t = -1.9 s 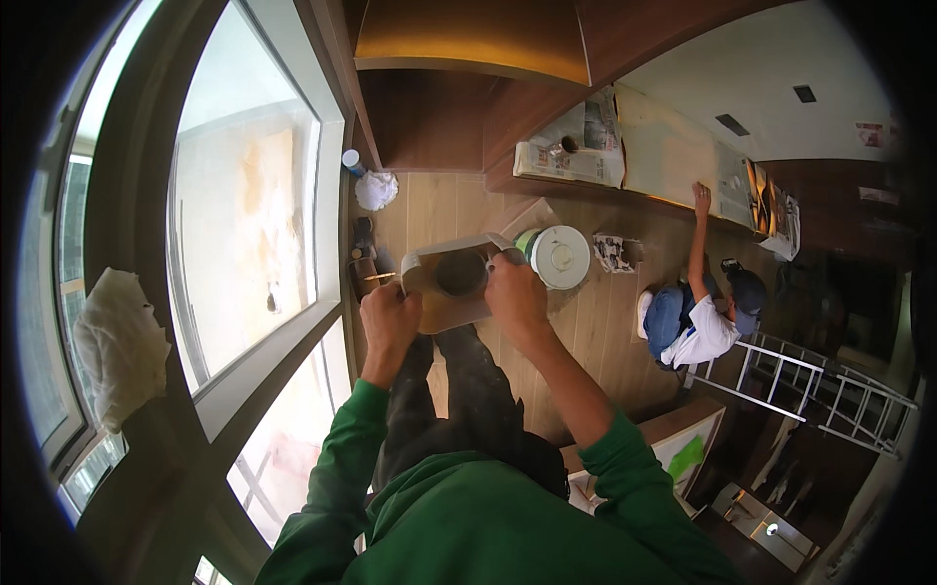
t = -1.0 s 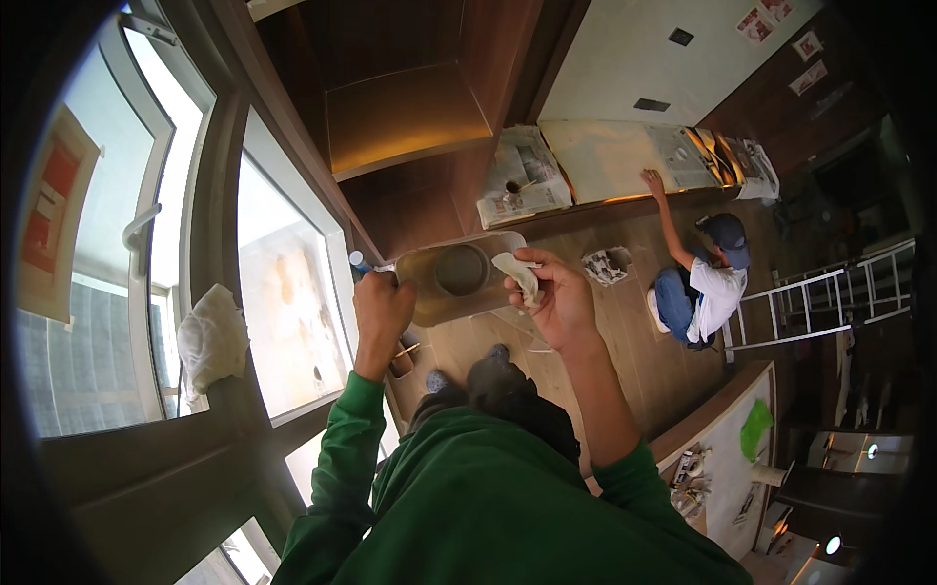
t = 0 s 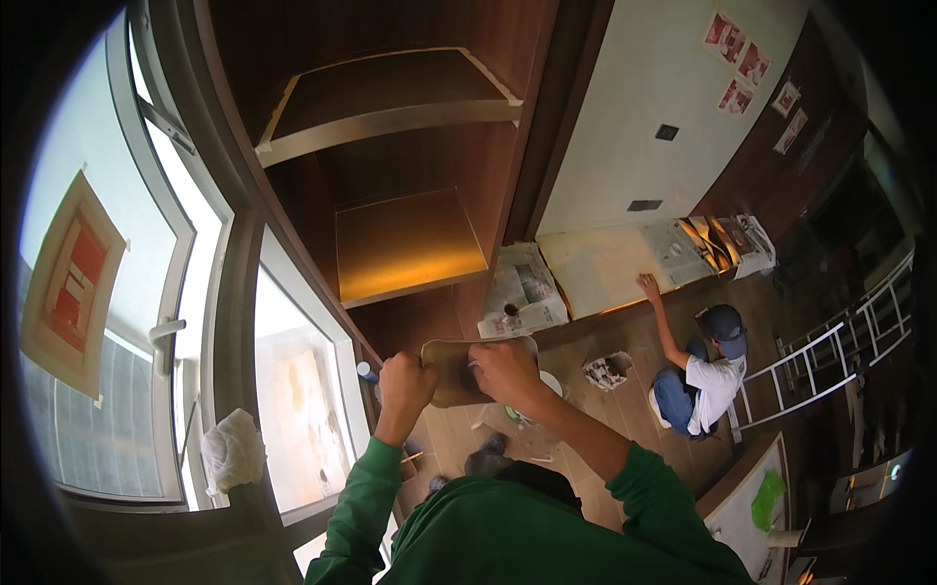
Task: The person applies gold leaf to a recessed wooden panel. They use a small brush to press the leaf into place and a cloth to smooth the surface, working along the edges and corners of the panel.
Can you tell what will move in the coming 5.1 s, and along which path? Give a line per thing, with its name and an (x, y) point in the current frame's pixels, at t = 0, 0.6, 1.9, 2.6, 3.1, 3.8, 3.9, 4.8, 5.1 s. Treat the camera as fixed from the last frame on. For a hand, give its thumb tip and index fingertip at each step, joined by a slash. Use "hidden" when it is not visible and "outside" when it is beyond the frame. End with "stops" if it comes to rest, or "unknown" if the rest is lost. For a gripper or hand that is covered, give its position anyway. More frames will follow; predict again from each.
cut-off plastic jug with a round cup inside: (460, 371) (459, 319) (422, 234) stops
small white cloth: (501, 336) (508, 280) (496, 220) (422, 40) outside outside outside hidden hidden
left hand: (426, 365)/(418, 366) (422, 311)/(410, 316) (405, 244)/(413, 246) (409, 18)/(424, 14) outside outside outside outside outside
right hand: (477, 369)/(475, 362) (495, 279)/(486, 280) (498, 212)/(492, 207) (494, 85)/(503, 56) (553, 37)/(573, 27) (544, 49)/(580, 40) (538, 47)/(576, 39) (533, 47)/(561, 39) (531, 49)/(559, 40)

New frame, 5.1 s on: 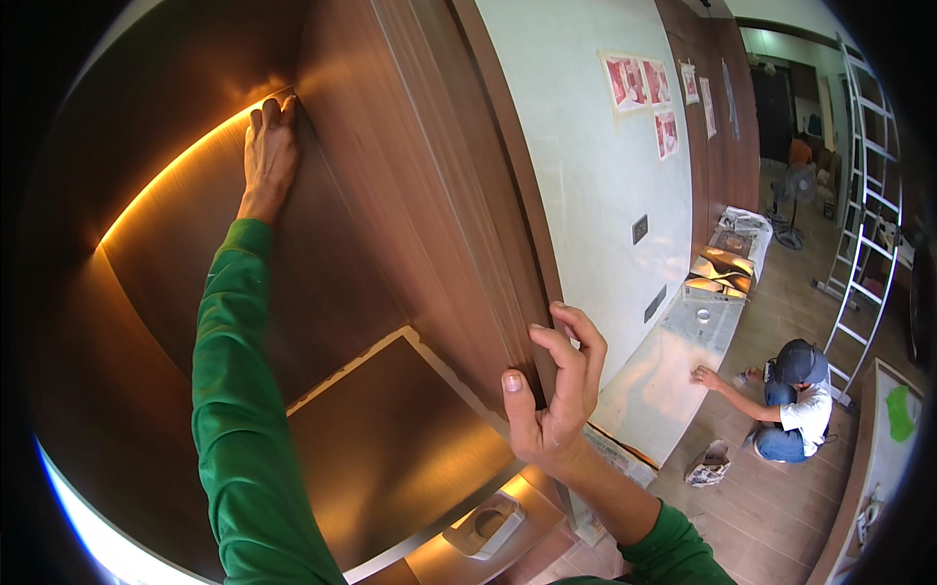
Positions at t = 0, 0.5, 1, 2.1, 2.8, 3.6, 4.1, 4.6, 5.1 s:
small white cloth: hidden hidden hidden hidden hidden (526, 540) (576, 517) (542, 544) (564, 516)
left hand: (283, 134)/(289, 94) (296, 157)/(305, 118) (315, 196)/(320, 155) (367, 293)/(367, 270) (340, 296)/(352, 284) (525, 527)/(526, 493) (554, 529)/(550, 495) (520, 539)/(522, 519) (560, 518)/(559, 507)
right hand: (508, 370)/(537, 328) (512, 369)/(539, 326) (511, 369)/(541, 323) (507, 368)/(539, 321) (510, 370)/(541, 313) (553, 512)/(542, 503) (616, 500)/(602, 488) (577, 561)/(572, 559) (595, 523)/(582, 508)

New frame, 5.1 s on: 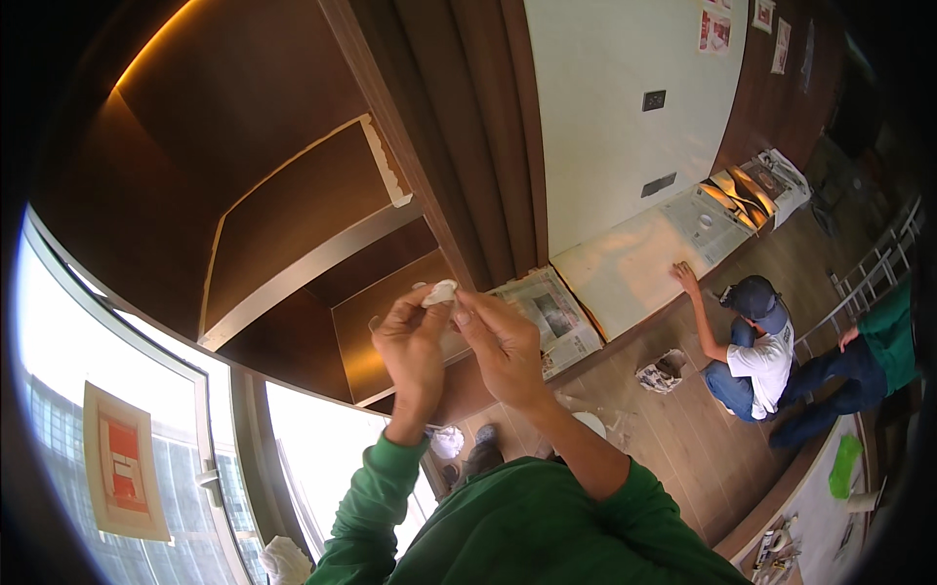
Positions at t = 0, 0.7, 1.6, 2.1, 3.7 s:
small white cloth: (439, 294) (447, 212) (447, 186) (479, 262) (478, 251)
left hand: (437, 297)/(440, 286) (400, 325)/(406, 308) (413, 375)/(419, 367) (424, 378)/(427, 371) (423, 392)/(427, 399)
right hand: (464, 311)/(459, 293) (440, 214)/(445, 206) (437, 180)/(440, 177) (477, 256)/(477, 255) (469, 255)/(475, 254)

